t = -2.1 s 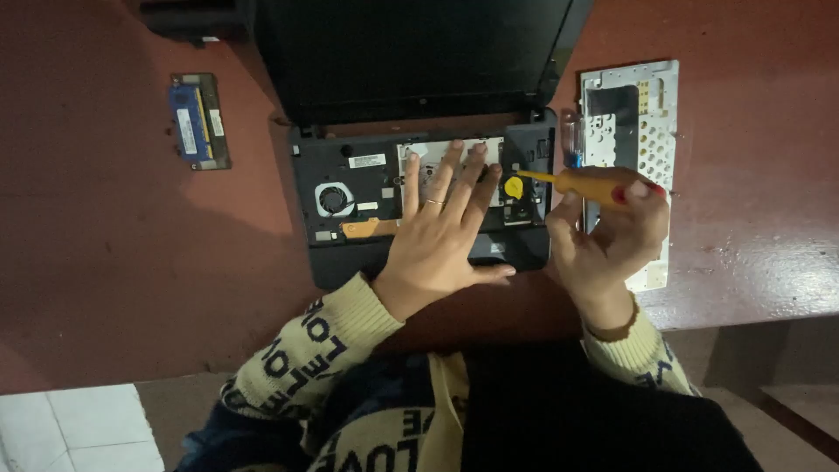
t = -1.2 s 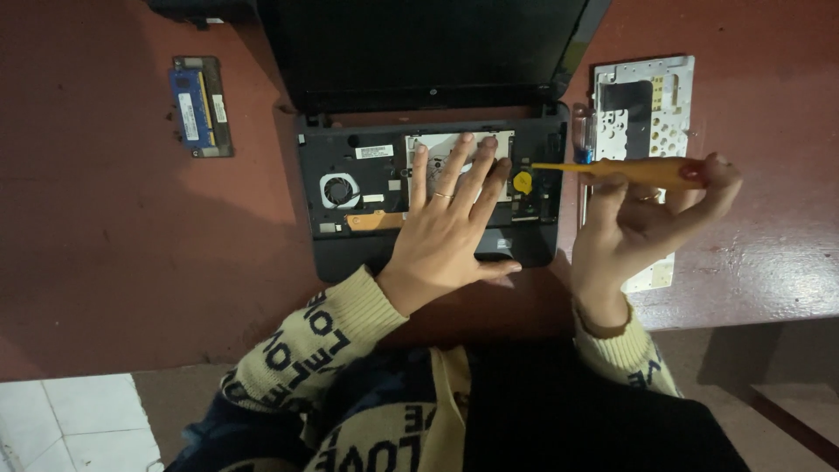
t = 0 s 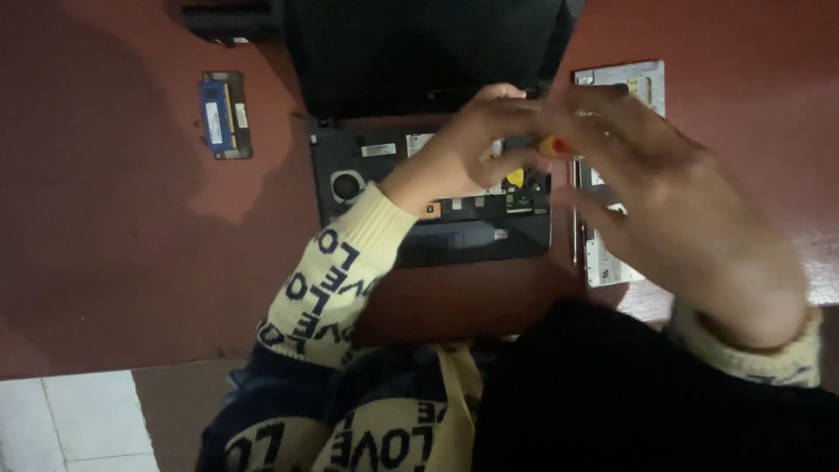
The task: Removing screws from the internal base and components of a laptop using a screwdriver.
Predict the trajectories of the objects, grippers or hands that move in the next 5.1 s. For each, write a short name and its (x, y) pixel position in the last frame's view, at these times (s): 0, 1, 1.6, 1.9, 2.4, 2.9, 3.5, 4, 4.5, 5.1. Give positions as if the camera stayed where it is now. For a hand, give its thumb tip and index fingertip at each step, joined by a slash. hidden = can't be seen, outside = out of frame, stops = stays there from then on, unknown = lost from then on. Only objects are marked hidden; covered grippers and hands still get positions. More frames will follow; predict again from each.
yellow screwdriver with red cap: (551, 147) hidden (578, 148) (560, 158) (595, 153) (561, 243) stops
left hand: (552, 162)/(560, 151) (562, 174)/(566, 148) (561, 176)/(570, 128) (550, 160)/(560, 166) (535, 139)/(566, 122) (547, 126)/(560, 122) (531, 104)/(544, 104) (523, 100)/(536, 97) (524, 101)/(535, 101) (525, 110)/(536, 108)
right hand: (556, 193)/(539, 115) (527, 121)/(615, 177) (533, 111)/(615, 176) (577, 154)/(542, 142) (611, 124)/(641, 133) (594, 200)/(598, 193) (605, 198)/(603, 193) (542, 170)/(546, 164) (552, 185)/(544, 160) (636, 220)/(638, 208)

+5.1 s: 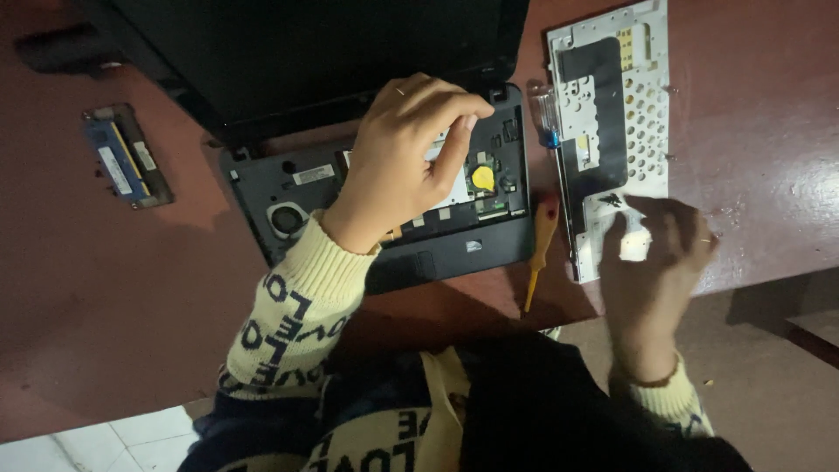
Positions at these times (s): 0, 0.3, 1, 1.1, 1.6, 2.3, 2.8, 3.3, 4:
left hand: (470, 122)/(485, 116) (471, 125)/(487, 122) (261, 233)/(280, 225) (235, 227)/(259, 217) (252, 227)/(275, 218) (252, 225)/(275, 217) (256, 226)/(277, 220) (254, 224)/(277, 218) (269, 218)/(290, 211)
right hand: (630, 214)/(632, 201) (628, 214)/(622, 215) (503, 219)/(496, 218) (491, 212)/(481, 207) (473, 200)/(470, 203) (474, 201)/(473, 202) (460, 216)/(465, 200) (514, 194)/(504, 171) (646, 216)/(629, 205)

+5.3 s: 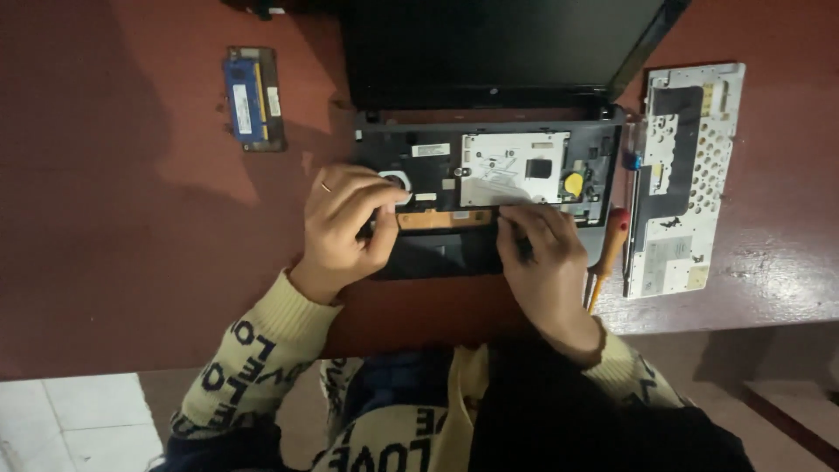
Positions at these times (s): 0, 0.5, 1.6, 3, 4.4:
left hand: (386, 195)/(408, 198) (374, 194)/(396, 197) (383, 172)/(394, 170) (320, 170)/(343, 170) (332, 176)/(352, 182)
right hand: (505, 215)/(502, 211) (495, 207)/(499, 210) (709, 227)/(700, 208) (409, 208)/(408, 207) (403, 242)/(406, 207)

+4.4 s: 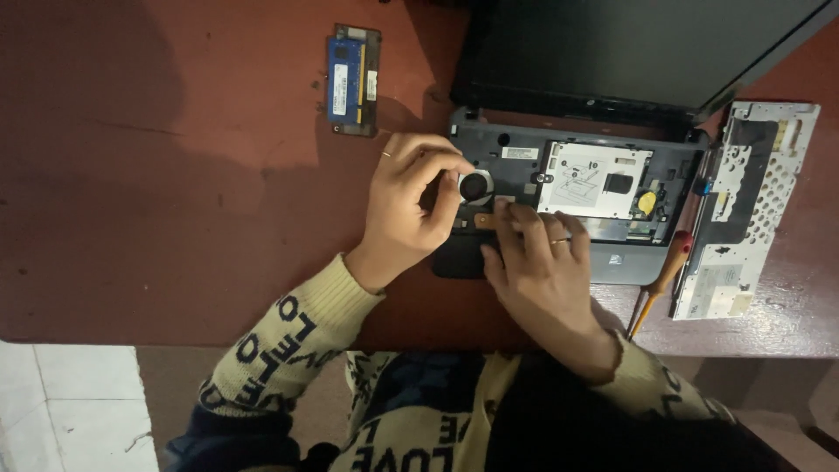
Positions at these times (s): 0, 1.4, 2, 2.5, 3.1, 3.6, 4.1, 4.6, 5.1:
left hand: (452, 165)/(474, 174) (471, 155)/(484, 144) (443, 148)/(462, 146) (441, 146)/(462, 141) (424, 132)/(450, 129) (426, 134)/(449, 130) (435, 146)/(457, 140) (442, 139)/(466, 136) (447, 138)/(463, 140)
right hand: (491, 240)/(499, 204) (752, 257)/(752, 253) (740, 249)/(734, 250) (790, 254)/(776, 251) (549, 156)/(549, 154) (539, 157)/(536, 161) (565, 199)/(542, 167) (781, 275)/(776, 262) (762, 257)/(751, 253)

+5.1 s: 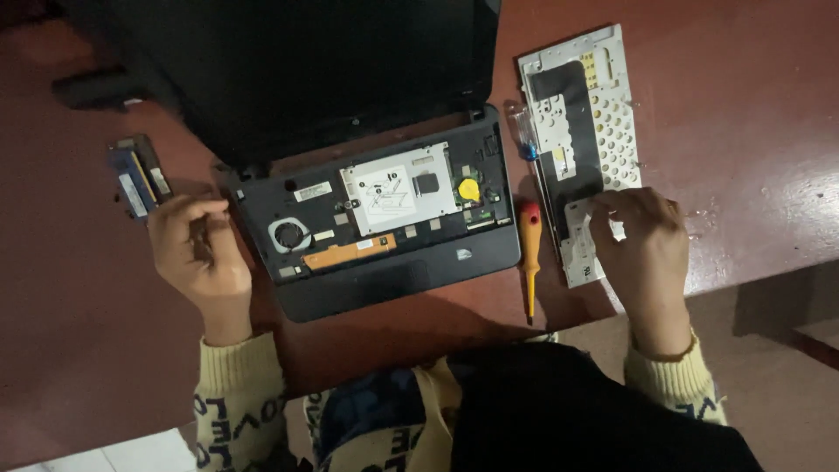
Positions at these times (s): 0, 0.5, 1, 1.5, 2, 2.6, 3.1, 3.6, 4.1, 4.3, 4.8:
left hand: (212, 212)/(225, 209) (190, 218)/(191, 203) (178, 227)/(171, 206) (178, 227)/(174, 206) (192, 234)/(186, 210) (200, 203)/(210, 191) (208, 219)/(217, 203) (200, 223)/(197, 215) (195, 220)/(191, 215) (203, 221)/(198, 216) (238, 293)/(231, 283)
right hand: (605, 204)/(594, 204) (314, 224)/(302, 223) (248, 212)/(236, 215) (243, 216)/(225, 216) (510, 154)/(489, 147) (583, 209)/(584, 203) (544, 219)/(539, 224) (265, 277)/(267, 273) (242, 279)/(251, 279) (248, 276)/(250, 280) (260, 302)/(251, 271)

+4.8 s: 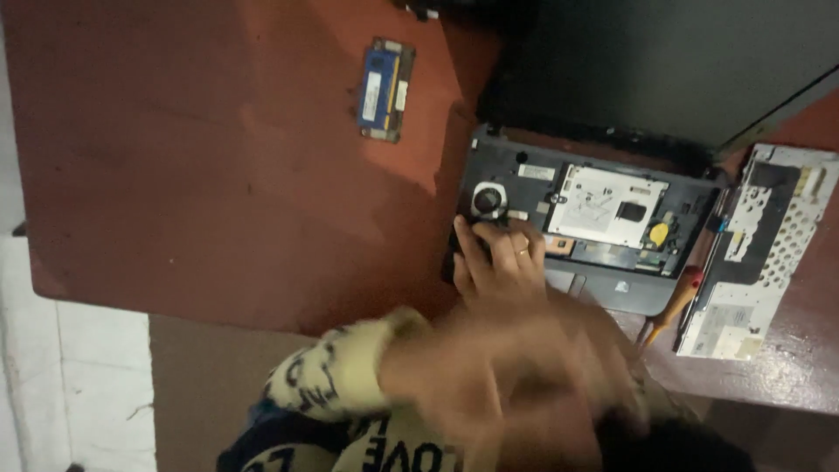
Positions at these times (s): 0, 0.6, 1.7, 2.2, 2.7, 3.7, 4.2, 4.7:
yellow screwdriver with red cap: (669, 312) (669, 312) (698, 307) (781, 300) outside (788, 286) (780, 273) (775, 271)
left hand: (522, 243)/(532, 232) (666, 446)/(703, 441) (545, 294)/(550, 277) (470, 258)/(468, 226) (525, 258)/(522, 233) (599, 276)/(602, 257) (749, 281)/(808, 259) (787, 280)/(832, 275)
right hand: (457, 252)/(457, 220) (463, 261)/(468, 223) (727, 295)/(726, 289) (830, 286)/(783, 308) outside (821, 294)/(837, 289) (814, 266)/(838, 272) (836, 321)/outside

